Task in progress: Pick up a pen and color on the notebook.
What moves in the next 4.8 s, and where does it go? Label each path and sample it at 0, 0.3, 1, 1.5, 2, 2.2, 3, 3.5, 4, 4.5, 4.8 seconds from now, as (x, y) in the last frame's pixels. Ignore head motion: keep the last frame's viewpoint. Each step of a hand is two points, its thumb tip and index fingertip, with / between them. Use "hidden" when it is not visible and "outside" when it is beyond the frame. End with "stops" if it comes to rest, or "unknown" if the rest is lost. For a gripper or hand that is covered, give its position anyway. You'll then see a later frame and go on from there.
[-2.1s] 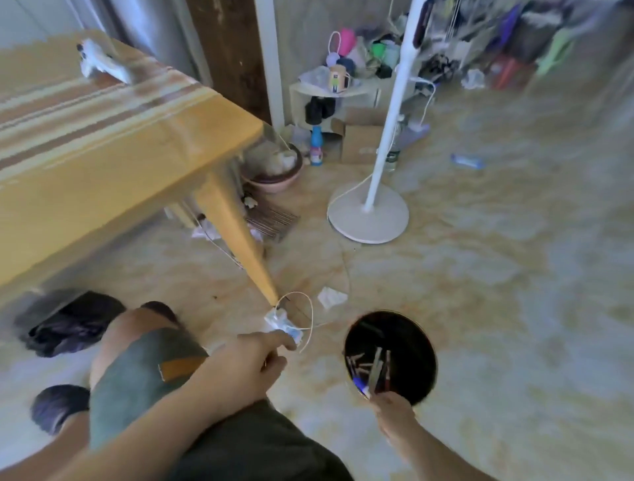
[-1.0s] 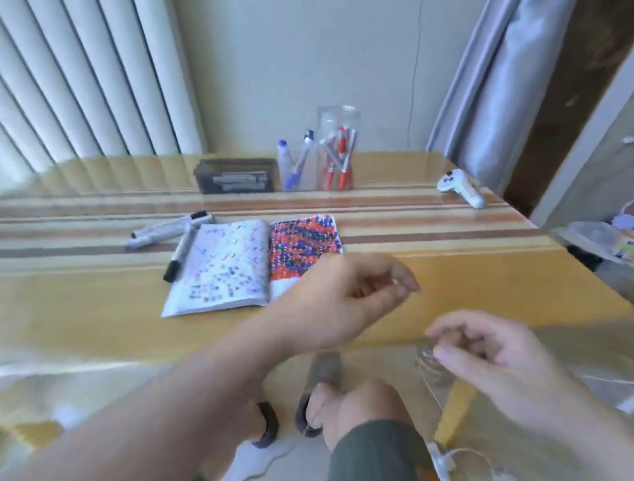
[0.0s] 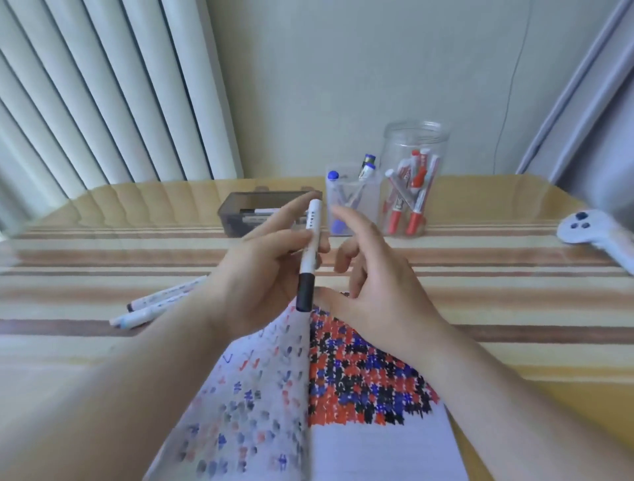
white marker with black cap: (310, 254) (340, 252) (346, 245) (351, 239) (415, 406) hidden hidden hidden hidden hidden (270, 325)
left hand: (315, 241)/(327, 206) (316, 258)/(296, 271) (318, 274)/(307, 284) (313, 271)/(341, 260) (390, 441)/(407, 380) unknown
right hand: (310, 291)/(328, 211) (341, 249)/(333, 251) (312, 292)/(319, 302) (404, 240)/(384, 218) (440, 367)/(445, 362) unknown

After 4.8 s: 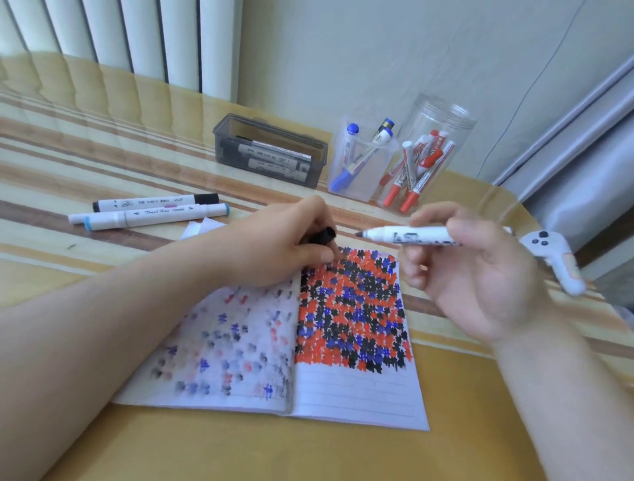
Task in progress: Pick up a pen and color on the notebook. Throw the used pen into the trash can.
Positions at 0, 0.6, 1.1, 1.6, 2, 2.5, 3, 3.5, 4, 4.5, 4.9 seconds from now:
white marker with black cap: (432, 235) (377, 246) (357, 247) (362, 263) (437, 359) outside hidden hidden hidden hidden hidden
white marker with light blue ends: (157, 215) (157, 215) (157, 215) (157, 215) (157, 215) (157, 215) (157, 215) (157, 215) (174, 212) (267, 195) (393, 227)
left hand: (329, 256)/(329, 238) (329, 254)/(331, 242) (350, 247)/(347, 238) (347, 279)/(354, 249) (408, 337)/(411, 339) outside outside (537, 438)/(565, 452) (151, 229)/(152, 208) (254, 203)/(253, 194) (354, 219)/(359, 205)
right hand: (449, 239)/(415, 228) (384, 245)/(377, 241) (351, 254)/(357, 252) (358, 265)/(364, 266) (422, 356)/(422, 335) outside outside outside (300, 261)/(303, 249) (335, 246)/(345, 182) (401, 201)/(385, 215)

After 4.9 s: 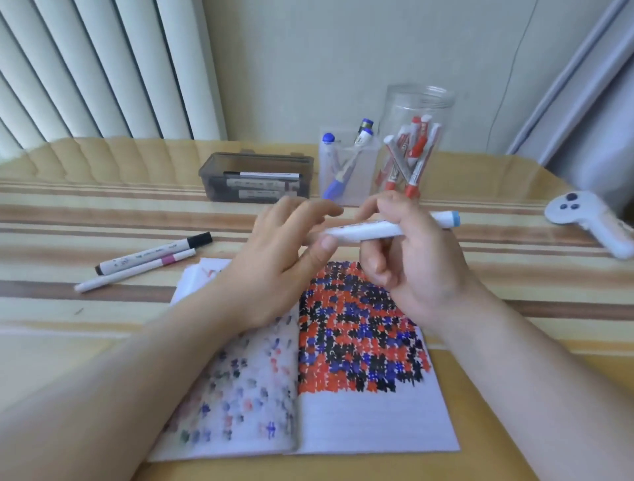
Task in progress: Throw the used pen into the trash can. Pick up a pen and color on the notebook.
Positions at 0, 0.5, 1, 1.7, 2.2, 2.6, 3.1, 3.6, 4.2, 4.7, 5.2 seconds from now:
white marker with light blue ends: (381, 229) (376, 246) (482, 187) (514, 387) (503, 358) (509, 364) (507, 370) (505, 364) (512, 359) (455, 344) (434, 332)
left hand: (332, 231)/(339, 215) (343, 259)/(351, 249) (335, 329)/(350, 294) (383, 441)/(405, 355) (383, 439)/(404, 354) (382, 440)/(403, 356) (381, 440)/(404, 357) (382, 432)/(384, 360) (334, 311)/(364, 281) (362, 333)/(366, 316) (366, 336)/(367, 319)
right hand: (379, 201)/(365, 220) (366, 241)/(356, 238) (430, 186)/(436, 187) (410, 383)/(437, 396) (424, 359)/(454, 381) (422, 361)/(457, 385) (424, 368)/(456, 384) (421, 363)/(456, 388) (439, 358)/(456, 345) (505, 346)/(419, 326) (453, 327)/(447, 336)

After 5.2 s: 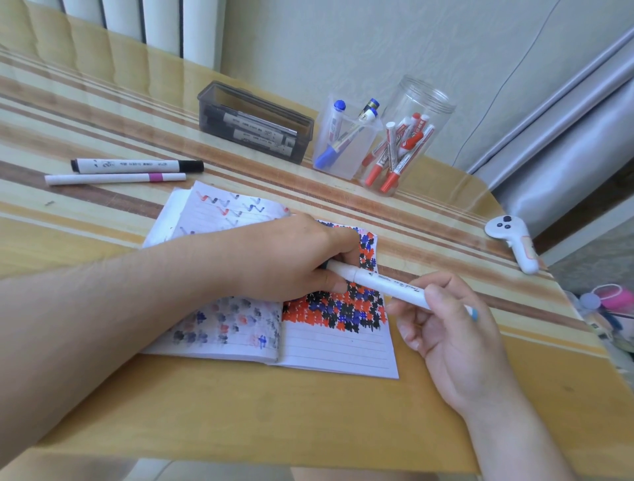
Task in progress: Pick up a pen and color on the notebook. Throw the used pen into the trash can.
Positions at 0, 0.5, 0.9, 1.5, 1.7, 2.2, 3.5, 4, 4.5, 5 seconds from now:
white marker with light blue ends: (401, 291) (368, 302) (377, 302) (388, 326) (524, 473) outside hidden hidden hidden hidden
thin white pen with pink band: (115, 178) (115, 178) (115, 178) (115, 178) (115, 178) (115, 178) (115, 178) (134, 189) (311, 182) (341, 216)
left hand: (346, 284)/(350, 271) (365, 332)/(353, 286) (384, 330)/(369, 290) (381, 350)/(373, 327) (502, 476)/(531, 461) outside (290, 222)/(305, 228) (153, 194)/(136, 178) (330, 170)/(327, 182) (326, 220)/(325, 224)
right hand: (423, 285)/(414, 292) (370, 314)/(371, 302) (368, 317)/(373, 311) (387, 341)/(379, 325) outside/(514, 457) outside (370, 244)/(362, 217) (306, 232)/(305, 227) (318, 232)/(344, 146) (374, 204)/(361, 197)

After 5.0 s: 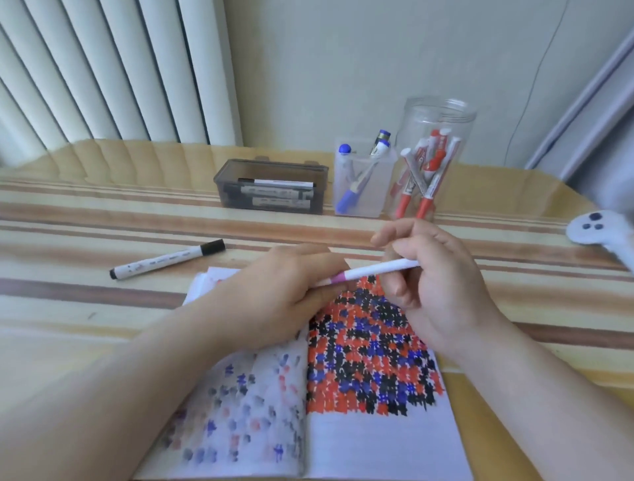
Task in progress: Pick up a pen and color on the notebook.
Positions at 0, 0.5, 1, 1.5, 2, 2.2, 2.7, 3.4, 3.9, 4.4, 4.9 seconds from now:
thin white pen with pink band: (362, 272) (389, 280) (490, 226) (510, 415) (490, 413) (496, 413) (495, 414) (507, 403) (420, 272) (394, 279) (365, 270)
left hand: (343, 282)/(343, 286) (357, 280)/(380, 272) (365, 298)/(350, 260) (370, 360)/(407, 367) (374, 359)/(405, 361) (375, 361)/(408, 361) (375, 363)/(405, 362) (337, 308)/(392, 294) (327, 273)/(333, 263) (336, 288)/(344, 276) (335, 273)/(336, 273)
right hand: (394, 253)/(372, 251) (361, 239)/(335, 256) (450, 210)/(433, 210) (436, 408)/(460, 412) (423, 407)/(451, 420) (430, 404)/(460, 419) (428, 409)/(461, 420) (426, 405)/(472, 412) (410, 275)/(393, 272) (387, 278)/(378, 278) (378, 258)/(372, 261)

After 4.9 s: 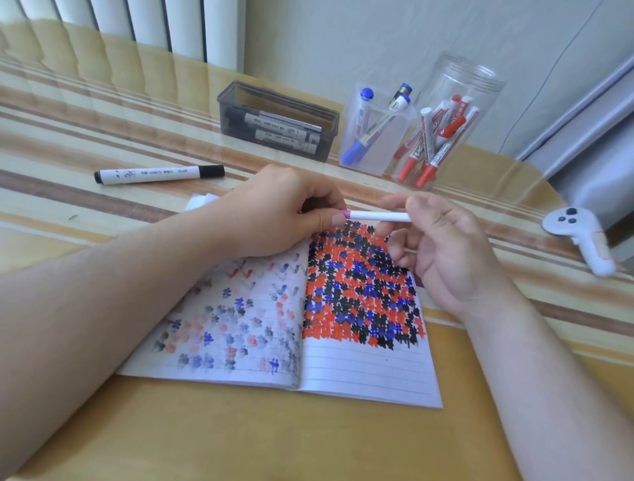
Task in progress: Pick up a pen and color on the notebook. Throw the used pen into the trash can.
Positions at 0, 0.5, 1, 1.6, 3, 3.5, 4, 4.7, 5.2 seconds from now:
thin white pen with pink band: (378, 215) (378, 235) (362, 241) outside hidden hidden hidden hidden hidden
white marker with black cap and black end: (160, 175) (160, 175) (160, 175) (160, 175) (160, 175) (353, 170) (401, 208) (406, 206) (520, 322)
left hand: (344, 215)/(345, 216) (359, 207)/(340, 221) (348, 237)/(356, 238) outside (187, 174)/(181, 148) (352, 172)/(351, 132) (354, 214)/(348, 208) (370, 245)/(351, 209) (360, 299)/(402, 310)
right hand: (395, 204)/(385, 208) (356, 233)/(371, 243) (357, 240)/(365, 256) outside (317, 239)/(319, 219) (348, 214)/(353, 152) (368, 188)/(376, 194) (380, 192)/(381, 196) (445, 335)/(462, 330)

